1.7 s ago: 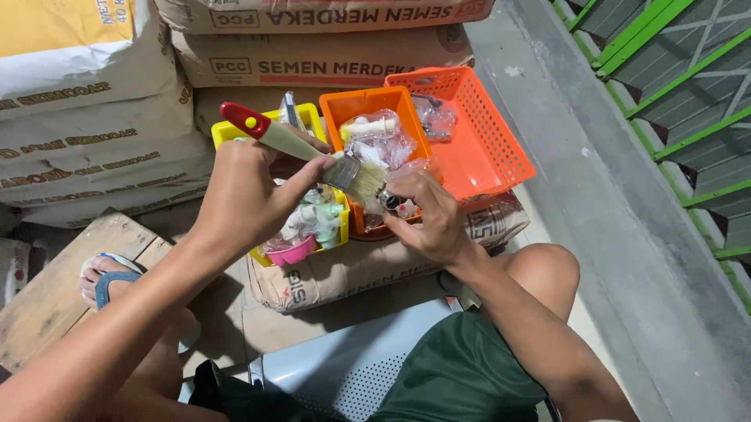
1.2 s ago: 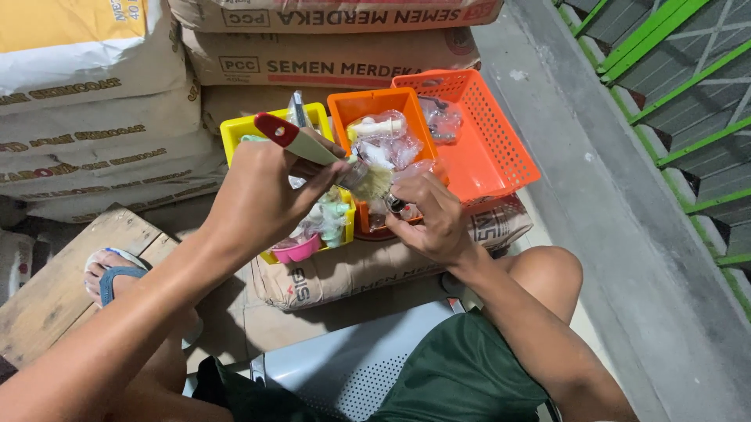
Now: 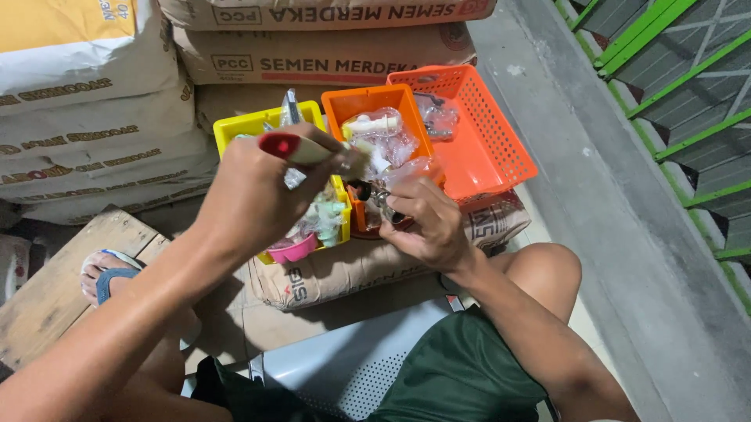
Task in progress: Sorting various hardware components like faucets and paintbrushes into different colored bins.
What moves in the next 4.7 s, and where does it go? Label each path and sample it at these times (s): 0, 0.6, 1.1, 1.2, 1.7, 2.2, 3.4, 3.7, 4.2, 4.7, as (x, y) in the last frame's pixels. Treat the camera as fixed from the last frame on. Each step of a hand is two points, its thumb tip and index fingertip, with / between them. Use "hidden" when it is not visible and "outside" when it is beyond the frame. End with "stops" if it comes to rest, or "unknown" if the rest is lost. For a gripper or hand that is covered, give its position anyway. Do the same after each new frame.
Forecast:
paintbrush with cream and red handle: (315, 150) (294, 144) (289, 140) (283, 140) (264, 123) (283, 132) (239, 97) (310, 156) (296, 143) (318, 166)
metal faucet with black lever: (375, 198) (373, 191) (372, 192) (372, 188) (388, 181) (393, 170) (394, 160) (396, 168) (388, 185) (406, 195)
clear plastic wrapper: (411, 176) (408, 176) (410, 176) (410, 176) (388, 202) (383, 199) (379, 191) (384, 201) (386, 205) (400, 190)
left hand: (341, 164)/(341, 154) (323, 157)/(324, 155) (315, 149)/(317, 154) (309, 144)/(310, 148) (294, 130)/(300, 129) (299, 122)/(311, 125) (267, 95)/(275, 94) (338, 165)/(339, 153) (332, 156)/(332, 145) (338, 174)/(340, 162)
right hand: (381, 215)/(392, 206) (383, 211)/(393, 206) (379, 213)/(389, 208) (384, 210)/(396, 207) (407, 191)/(423, 178) (403, 193)/(416, 184) (405, 183)/(420, 181) (413, 178)/(420, 182) (405, 186)/(405, 185) (399, 192)/(400, 190)

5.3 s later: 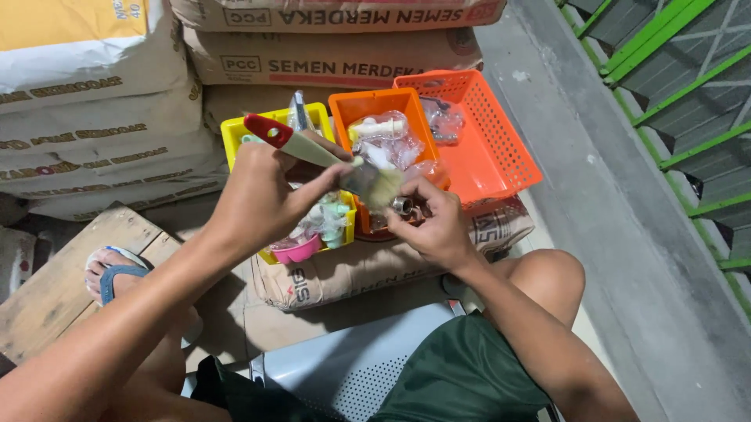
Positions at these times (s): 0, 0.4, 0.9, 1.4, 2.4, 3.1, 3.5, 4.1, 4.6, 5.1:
paintbrush with cream and red handle: (322, 158) (322, 157) (283, 129) (289, 142) (292, 140) (307, 146) (313, 154) (309, 151) (302, 143) (300, 145)
metal faucet with black lever: (401, 206) (401, 204) (378, 199) (386, 186) (374, 193) (401, 201) (398, 207) (394, 199) (390, 196) (409, 173)
clear plastic wrapper: (422, 175) (423, 175) (413, 178) (418, 175) (413, 175) (418, 171) (418, 174) (418, 173) (419, 177) (399, 206)
left hand: (351, 173)/(350, 162) (355, 175)/(355, 160) (326, 142)/(324, 133) (327, 151)/(325, 142) (321, 152)/(323, 144) (331, 150)/(334, 152) (336, 160)/(334, 166) (333, 159)/(335, 161) (328, 157)/(327, 153) (332, 160)/(333, 149)
right hand: (389, 216)/(391, 192) (385, 213)/(394, 188) (390, 209)/(394, 198) (394, 212)/(395, 205) (386, 209)/(387, 196) (394, 204)/(402, 193) (394, 204)/(403, 200) (391, 206)/(400, 202) (392, 207)/(400, 204) (418, 180)/(439, 170)

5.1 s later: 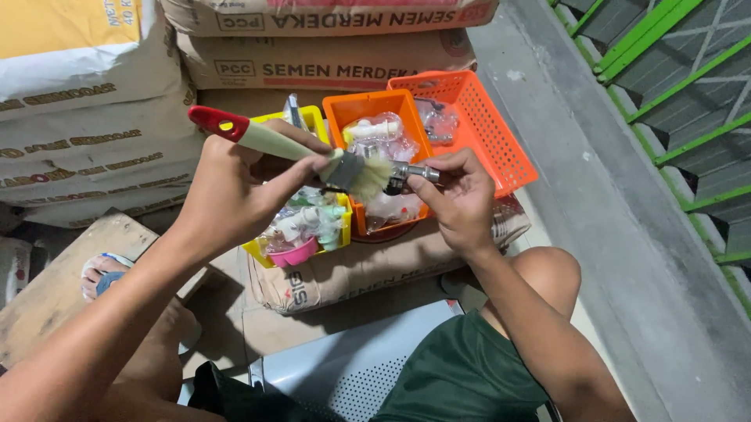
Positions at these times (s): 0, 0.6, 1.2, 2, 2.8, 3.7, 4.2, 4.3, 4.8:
paintbrush with cream and red handle: (293, 149) (247, 119) (291, 133) (347, 166) (369, 208) (401, 174) (422, 159) (417, 166) (418, 168)
metal faucet with black lever: (404, 175) (413, 167) (404, 156) (380, 187) (358, 219) (315, 157) (323, 151) (322, 147) (316, 146)
clear plastic wrapper: (394, 207) (393, 207) (402, 206) hidden (413, 178) (388, 200) (397, 191) (394, 195) (392, 196)
left hand: (325, 163)/(327, 153) (285, 130)/(284, 125) (304, 128)/(318, 133) (353, 158)/(367, 175) (382, 229)/(382, 194) (313, 157)/(319, 147) (329, 143)/(320, 127) (326, 140)/(315, 125) (316, 141)/(303, 131)
right hand: (413, 181)/(434, 171) (437, 169)/(448, 158) (422, 171)/(435, 168) (399, 183)/(384, 173) (370, 217)/(373, 195) (447, 177)/(426, 164) (454, 171)/(434, 159) (456, 171)/(436, 158) (460, 178)/(436, 171)

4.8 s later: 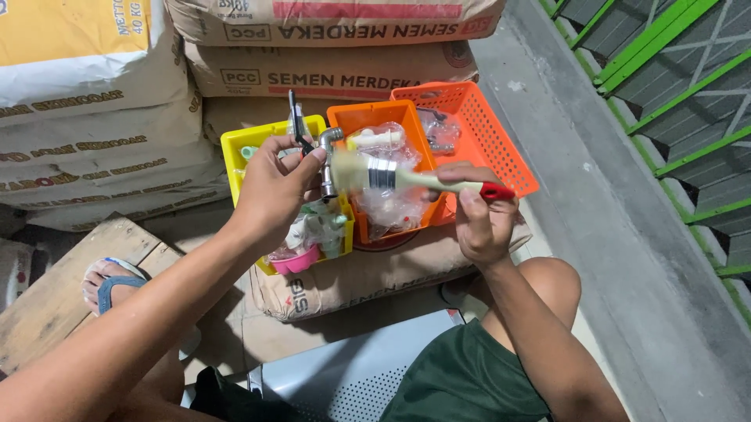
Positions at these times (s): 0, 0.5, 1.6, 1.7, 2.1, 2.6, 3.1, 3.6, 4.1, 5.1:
paintbrush with cream and red handle: (422, 179) (420, 193) (405, 136) (395, 146) (394, 156) (377, 177) (451, 159) (452, 167) (452, 179) (452, 166)
metal faucet with black lever: (323, 156) (335, 162) (355, 168) (353, 166) (345, 164) (342, 176) (342, 166) (352, 187) (351, 183) (353, 197)
clear plastic wrapper: (397, 206) (399, 215) (391, 207) (382, 210) (379, 206) (425, 189) (404, 207) (408, 204) (408, 213) (403, 207)
left hand: (323, 151)/(309, 141) (333, 167)/(339, 150) (354, 181)/(349, 158) (350, 175)/(335, 152) (361, 178)/(361, 166) (347, 175)/(363, 178) (327, 167)/(347, 173) (332, 175)/(354, 182) (332, 173)/(350, 189) (339, 201)/(344, 204)
right hand: (464, 190)/(441, 183) (461, 187)/(437, 183) (422, 131)/(401, 123) (410, 142)/(388, 123) (404, 165)/(395, 140) (377, 178)/(365, 155) (470, 146)/(435, 146) (452, 168)/(429, 162) (455, 170)/(430, 169) (464, 155)/(434, 154)

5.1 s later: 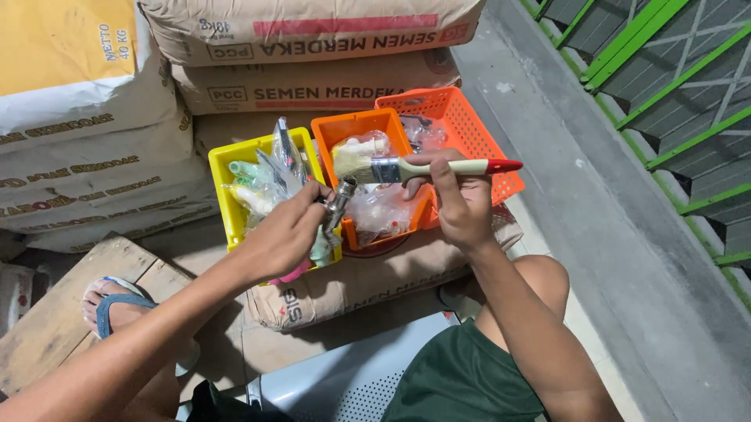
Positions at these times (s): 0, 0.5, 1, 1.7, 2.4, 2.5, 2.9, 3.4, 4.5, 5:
paintbrush with cream and red handle: (427, 169) (405, 177) (400, 171) (396, 179) (398, 173) (398, 191) (401, 182) (400, 176) (393, 181) (398, 188)
metal faucet with black lever: (337, 204) (308, 184) (308, 181) (312, 197) (319, 191) (317, 208) (311, 189) (289, 154) (284, 167) (296, 171)
clear plastic wrapper: (383, 211) (378, 213) (374, 213) (371, 214) stops
left hand: (322, 209)/(329, 211) (318, 190)/(318, 191) (320, 203)/(309, 181) (304, 165)/(333, 179) (310, 165)/(326, 178) (312, 177)/(326, 190) (307, 176)/(330, 183) (285, 140)/(299, 144) (305, 159)/(311, 151) (286, 151)/(318, 174)
right hand: (437, 158)/(409, 158) (418, 167)/(390, 159) (408, 170)/(381, 153) (395, 178)/(373, 165) (398, 180)/(375, 167) (395, 186)/(370, 178) (413, 179)/(380, 175) (406, 182)/(393, 157) (400, 184)/(376, 170) (409, 184)/(384, 176)

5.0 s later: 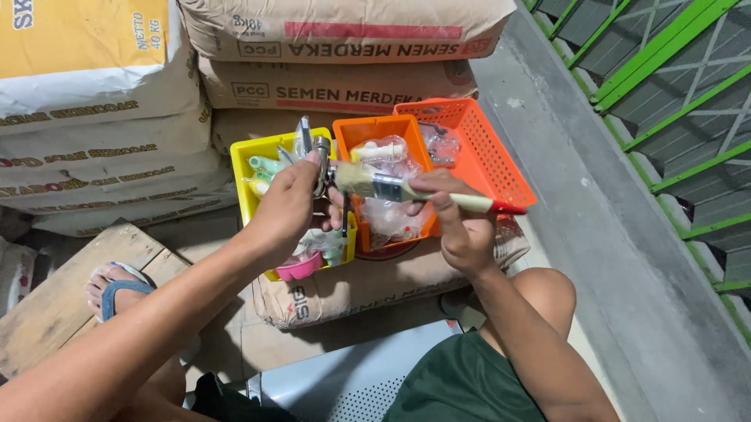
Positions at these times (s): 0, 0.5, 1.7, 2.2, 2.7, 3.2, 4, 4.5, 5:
paintbrush with cream and red handle: (427, 195) (439, 197) (445, 174) (436, 183) (429, 178) (431, 171) (451, 166) (422, 203) (412, 218)
metal faucet with black lever: (323, 171) (325, 171) (346, 183) (348, 179) (330, 177) (343, 178) (344, 178) (335, 185) (332, 178)
clear plastic wrapper: (394, 217) (403, 222) (404, 212) (401, 212) (397, 215) (399, 214) (404, 211) (407, 188) (389, 225)
left hand: (316, 151)/(344, 175) (323, 159)/(340, 174) (354, 193)/(357, 196) (346, 193)/(356, 188) (336, 174)/(338, 186) (344, 189)/(358, 176) (335, 175)/(352, 193) (322, 182)/(340, 189) (317, 182)/(341, 178)
right hand: (439, 192)/(413, 182) (452, 180)/(421, 189) (454, 171)/(438, 158) (442, 184)/(426, 173) (438, 187)/(423, 169) (438, 181)/(421, 163) (463, 176)/(441, 163) (426, 195)/(406, 192) (406, 218)/(392, 204)

